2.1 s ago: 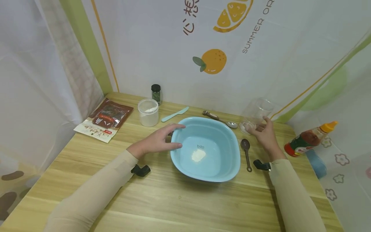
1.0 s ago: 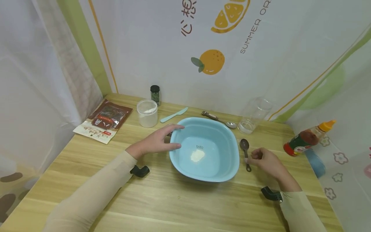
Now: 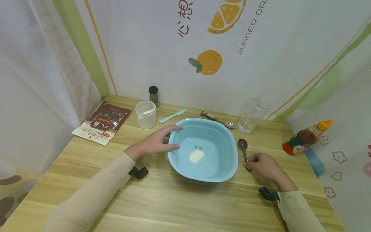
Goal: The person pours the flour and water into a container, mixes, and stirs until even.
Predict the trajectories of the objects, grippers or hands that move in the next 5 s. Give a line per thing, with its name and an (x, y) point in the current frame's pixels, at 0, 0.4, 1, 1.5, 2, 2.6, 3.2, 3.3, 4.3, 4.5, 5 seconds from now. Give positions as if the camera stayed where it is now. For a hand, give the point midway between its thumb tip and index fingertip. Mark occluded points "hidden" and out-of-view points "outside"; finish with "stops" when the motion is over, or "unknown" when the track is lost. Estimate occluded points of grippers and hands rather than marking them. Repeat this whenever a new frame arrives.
dark brown plastic measuring spoon: (245, 153) (243, 150) (245, 146) (246, 144) (255, 138) (240, 130) (217, 140) (216, 141) (214, 152) (210, 159) (209, 154)
right hand: (247, 166) (249, 163) (253, 153) (256, 146) (264, 136) (249, 126) (219, 138) (218, 139) (215, 152) (211, 155) (211, 149)

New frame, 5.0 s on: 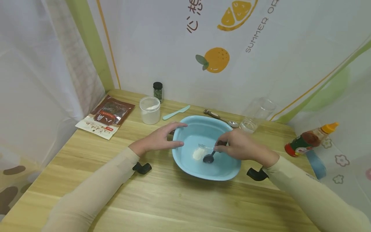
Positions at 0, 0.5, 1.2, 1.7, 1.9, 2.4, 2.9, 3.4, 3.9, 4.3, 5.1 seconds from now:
dark brown plastic measuring spoon: (213, 153) (211, 151) (212, 146) (211, 142) (212, 149) (212, 140) (212, 146) (210, 154) (211, 147) (210, 144) (211, 143)

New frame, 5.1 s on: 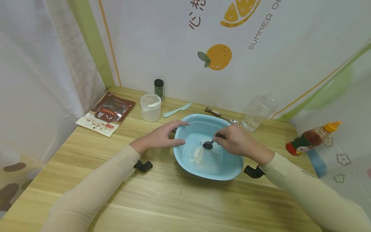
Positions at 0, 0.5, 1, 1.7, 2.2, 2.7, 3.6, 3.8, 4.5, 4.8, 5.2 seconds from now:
dark brown plastic measuring spoon: (213, 142) (213, 144) (209, 149) (209, 139) (215, 138) (212, 145) (210, 134) (204, 144) (209, 144) (212, 137) (210, 149)

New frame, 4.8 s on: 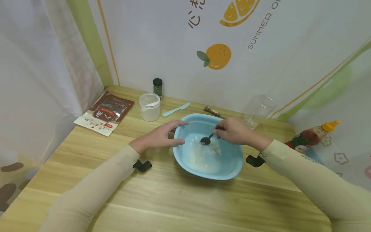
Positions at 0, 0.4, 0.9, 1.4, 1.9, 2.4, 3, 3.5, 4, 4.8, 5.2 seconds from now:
dark brown plastic measuring spoon: (211, 136) (209, 148) (215, 139) (215, 141) (215, 132) (208, 150) (202, 148) (221, 134) (219, 151) (214, 143) (209, 136)
right hand: (213, 136) (213, 143) (216, 138) (217, 138) (218, 132) (211, 144) (207, 141) (222, 133) (220, 145) (214, 141) (212, 136)

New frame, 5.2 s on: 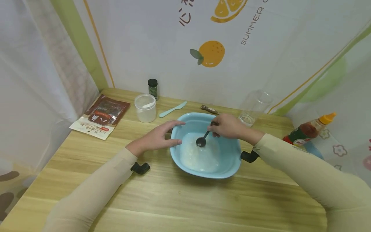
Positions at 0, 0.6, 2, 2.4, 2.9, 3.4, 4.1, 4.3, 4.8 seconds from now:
dark brown plastic measuring spoon: (206, 135) (199, 154) (194, 143) (213, 145) (217, 141) (212, 152) (193, 141) (201, 131) (194, 145)
right hand: (209, 135) (203, 145) (199, 137) (213, 141) (216, 139) (212, 144) (199, 137) (205, 128) (200, 139)

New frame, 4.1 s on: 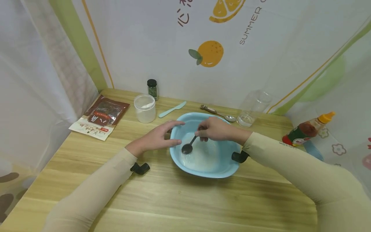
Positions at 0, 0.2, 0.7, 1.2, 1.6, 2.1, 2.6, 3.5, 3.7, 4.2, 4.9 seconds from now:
dark brown plastic measuring spoon: (192, 140) (200, 131) (194, 145) (210, 133) (199, 149) (203, 128) (198, 136) (218, 143) (217, 137) (215, 131) (213, 132)
right hand: (198, 137) (204, 128) (199, 139) (213, 129) (203, 139) (207, 125) (204, 132) (219, 136) (219, 135) (218, 129) (216, 129)

